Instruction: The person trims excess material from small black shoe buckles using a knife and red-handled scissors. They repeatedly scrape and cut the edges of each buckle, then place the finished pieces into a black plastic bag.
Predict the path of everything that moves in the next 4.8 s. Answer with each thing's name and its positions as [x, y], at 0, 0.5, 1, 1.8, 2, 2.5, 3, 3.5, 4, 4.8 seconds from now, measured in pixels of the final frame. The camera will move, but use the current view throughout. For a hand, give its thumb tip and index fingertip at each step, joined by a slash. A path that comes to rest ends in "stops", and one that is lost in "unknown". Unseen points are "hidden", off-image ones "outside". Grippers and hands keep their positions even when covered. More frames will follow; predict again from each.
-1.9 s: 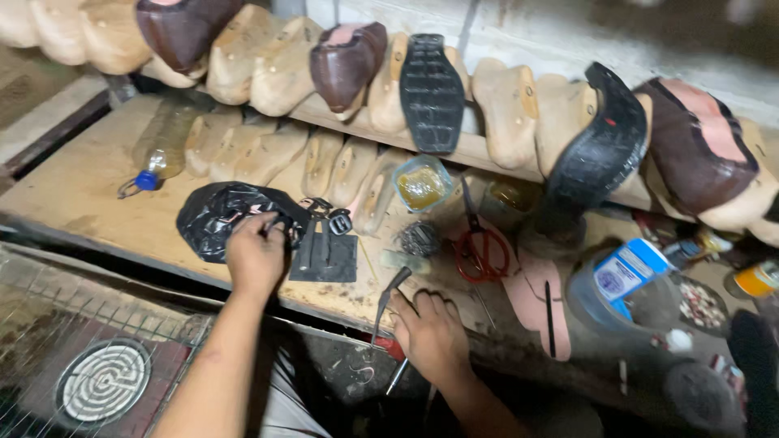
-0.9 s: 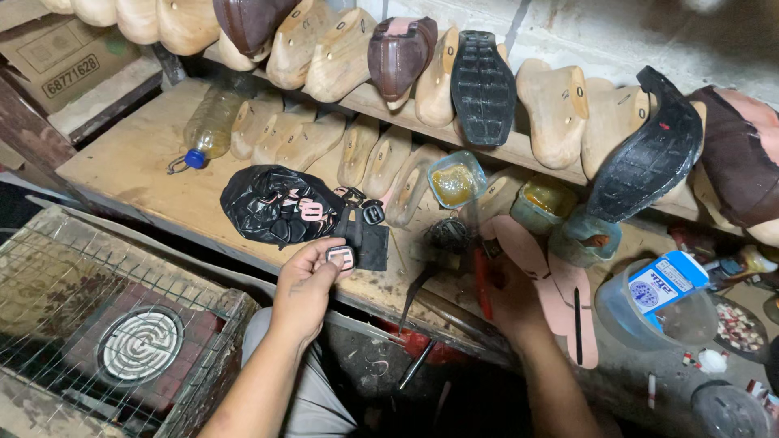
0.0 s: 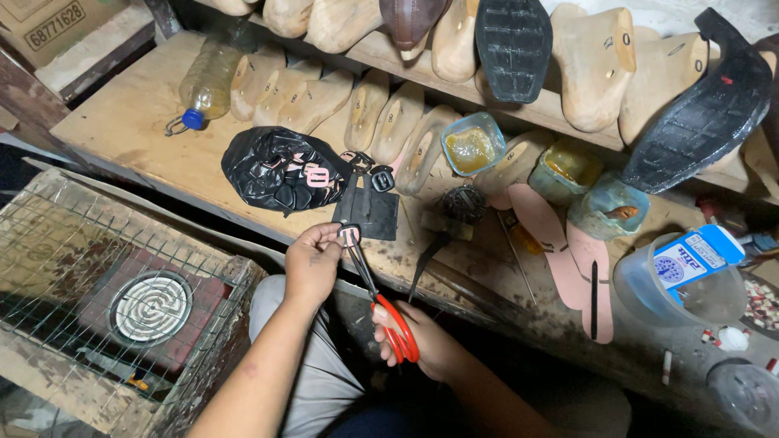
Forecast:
red-handled scissors: [382, 304] [378, 300] [368, 297] [367, 293] [368, 295] [375, 316] [375, 309] [371, 307] [369, 308] [375, 302]
left hand: [341, 238]/[341, 225] [341, 241]/[346, 234] [340, 234]/[349, 234] [339, 251]/[346, 248] [339, 248]/[342, 245] [335, 245]/[337, 231] [340, 245]/[343, 235] [340, 244]/[343, 238] [340, 245]/[343, 237] [332, 238]/[340, 226]
right hand: [379, 311]/[376, 321] [374, 289]/[374, 318] [362, 294]/[362, 312] [361, 290]/[359, 305] [362, 294]/[360, 310] [376, 323]/[368, 334] [368, 315]/[369, 331] [362, 316]/[365, 327] [359, 316]/[364, 325] [372, 308]/[368, 323]

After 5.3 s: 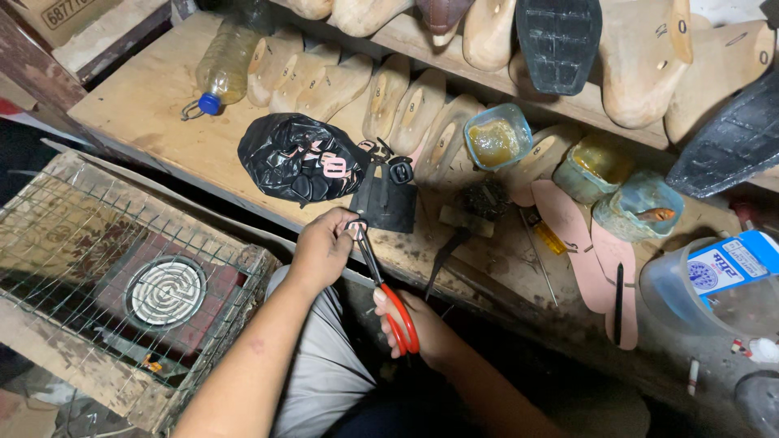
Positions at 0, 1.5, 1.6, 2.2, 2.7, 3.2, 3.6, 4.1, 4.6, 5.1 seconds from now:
red-handled scissors: [387, 294] [379, 299] [379, 300] [377, 299] [377, 307] [383, 307] [385, 303] [383, 301] stops
left hand: [348, 232]/[357, 220] [344, 234]/[345, 222] [345, 234]/[346, 222] [346, 236]/[346, 222] [342, 233]/[339, 219] [344, 241]/[340, 225] [348, 232]/[347, 229] stops
right hand: [381, 296]/[380, 313] [370, 308]/[375, 319] [369, 308]/[375, 321] [365, 304]/[373, 318] [365, 318]/[376, 324] [381, 311]/[371, 322] [380, 311]/[375, 317] [375, 306]/[378, 324] stops

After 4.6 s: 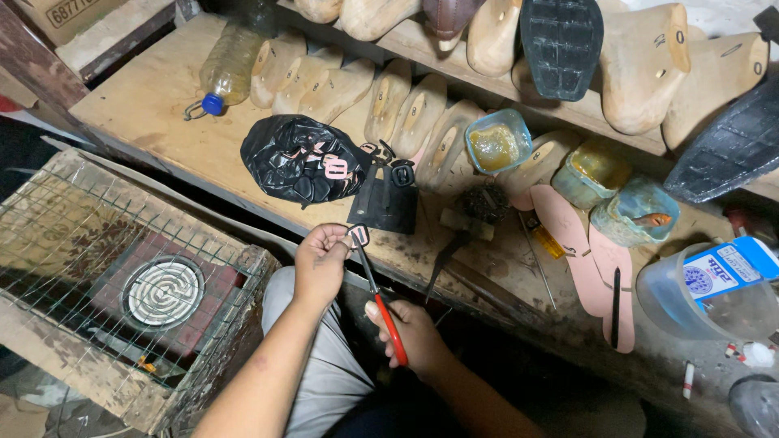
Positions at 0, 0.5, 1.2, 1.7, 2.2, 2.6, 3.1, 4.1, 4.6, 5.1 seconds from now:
red-handled scissors: [381, 302] [380, 299] [391, 308] [389, 312] [392, 312] [398, 315] [409, 310] [416, 316] stops
left hand: [350, 236]/[350, 229] [352, 234]/[351, 227] [342, 233]/[347, 216] [344, 236]/[349, 224] [343, 232]/[341, 210] [345, 228]/[339, 207] [352, 226]/[359, 220] [349, 233]/[356, 221] stops
right hand: [371, 307]/[378, 326] [369, 306]/[377, 321] [381, 323]/[388, 324] [377, 328]/[390, 323] [381, 333]/[388, 321] [401, 328]/[380, 324] [409, 331]/[398, 320] [428, 326]/[403, 331] [415, 338]/[406, 335] [421, 334]/[398, 334]

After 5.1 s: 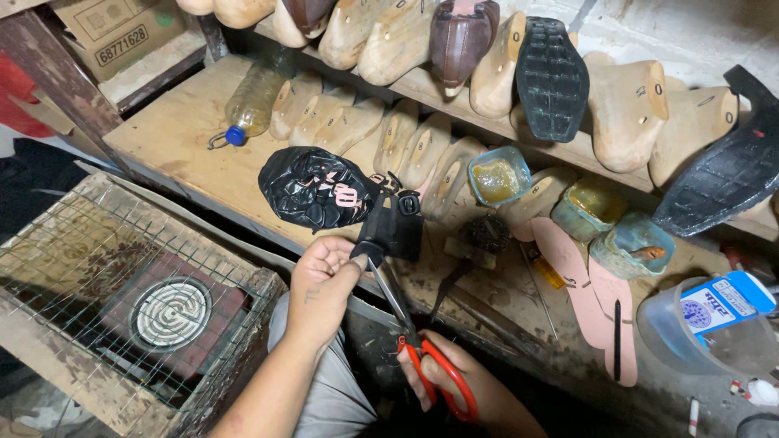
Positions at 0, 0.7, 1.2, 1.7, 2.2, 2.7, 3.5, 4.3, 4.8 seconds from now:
left hand: [363, 256]/[359, 248] [350, 258]/[351, 246] [355, 261]/[361, 247] [356, 264]/[360, 249] [359, 262]/[363, 242] [352, 255]/[362, 256] [355, 252]/[367, 263] [344, 250]/[345, 258] [346, 254]/[356, 256]
right hand: [423, 359]/[401, 359] [428, 353]/[404, 357] [411, 356]/[406, 351] [405, 360]/[409, 359] [414, 364]/[402, 355] [417, 359]/[405, 355] [413, 361]/[418, 362] [406, 369]/[406, 362] [410, 358]/[402, 352]

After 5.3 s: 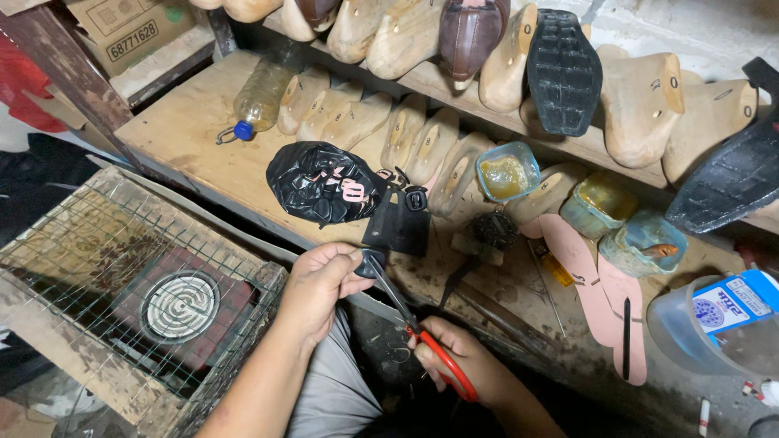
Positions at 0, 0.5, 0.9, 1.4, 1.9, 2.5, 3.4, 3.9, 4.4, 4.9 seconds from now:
right hand: [417, 348]/[411, 348] [412, 351]/[416, 349] [412, 354]/[418, 355] [416, 354]/[406, 348] [407, 349]/[401, 352] [402, 351]/[406, 359] [410, 357]/[401, 354] [401, 358]/[426, 335] [408, 364]/[429, 319] [406, 363]/[428, 322]

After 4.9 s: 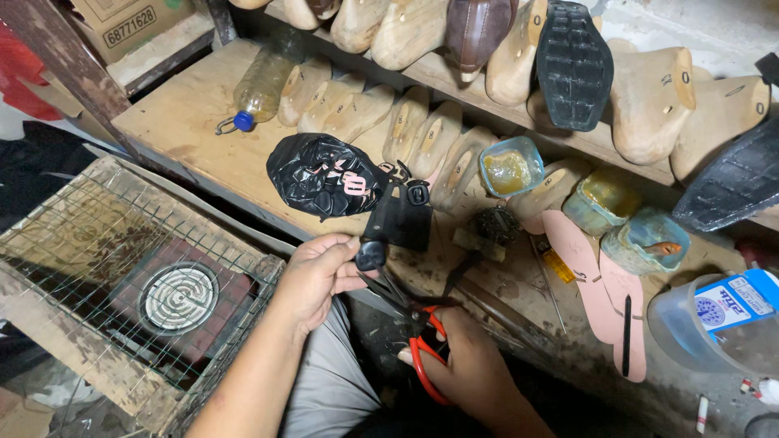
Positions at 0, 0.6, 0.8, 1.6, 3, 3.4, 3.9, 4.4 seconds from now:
small black buckle with pink backing: [370, 254] [372, 262] [374, 263] [374, 266] [404, 269] [404, 276] [405, 275] [409, 280]
red-handled scissors: [417, 326] [421, 327] [421, 328] [422, 329] [557, 268] stops
narrow black strap: [455, 275] [455, 275] [455, 275] [455, 275] [435, 302] [460, 262] stops
left hand: [353, 243]/[363, 248] [357, 247]/[368, 258] [358, 246]/[372, 256] [359, 252]/[370, 260] [399, 277]/[403, 255] [403, 287]/[411, 270] [400, 283]/[404, 256] [403, 293]/[410, 266]
right hand: [407, 358]/[428, 317] [409, 358]/[434, 334] [407, 357]/[429, 334] [410, 354]/[438, 336] [439, 275]/[436, 261] [416, 279]/[410, 266] [416, 289]/[416, 274] [416, 302]/[410, 280]

